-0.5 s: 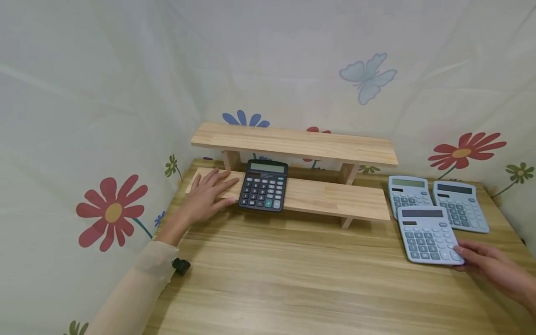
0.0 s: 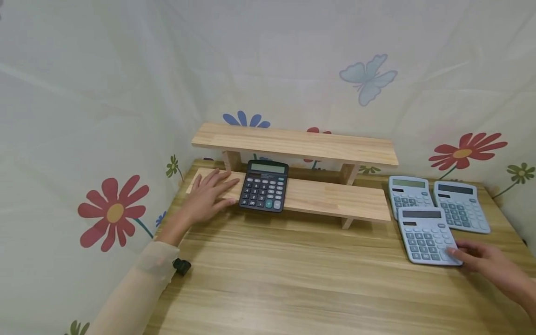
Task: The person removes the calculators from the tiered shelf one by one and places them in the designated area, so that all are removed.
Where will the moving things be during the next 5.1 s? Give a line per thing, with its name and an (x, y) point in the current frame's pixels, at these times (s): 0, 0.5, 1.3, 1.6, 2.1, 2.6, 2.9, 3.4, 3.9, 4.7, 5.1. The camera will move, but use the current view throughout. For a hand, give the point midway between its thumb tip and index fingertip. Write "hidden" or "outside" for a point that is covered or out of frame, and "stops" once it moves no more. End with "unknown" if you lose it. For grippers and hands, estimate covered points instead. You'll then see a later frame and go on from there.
black calculator: (265, 185) (265, 185) (265, 185) (265, 185) (265, 185) (265, 185) (265, 185) (264, 187) (272, 195) (271, 195) (274, 205)
right hand: (440, 242) (436, 244) (439, 239) (415, 226) (328, 224) (282, 217) (272, 214) (271, 214) (279, 226) (281, 211) (281, 215)

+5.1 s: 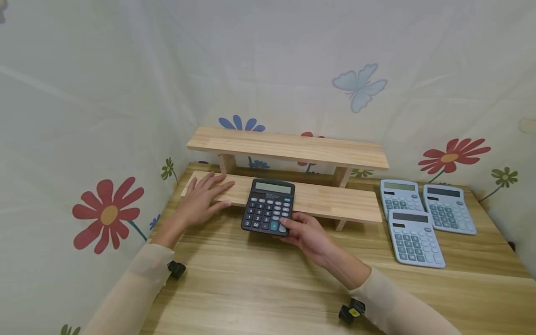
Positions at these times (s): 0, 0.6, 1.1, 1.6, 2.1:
black calculator: (269, 207) (271, 210) (292, 202) (343, 198) (385, 205)
right hand: (275, 217) (276, 217) (299, 207) (348, 203) (389, 211)

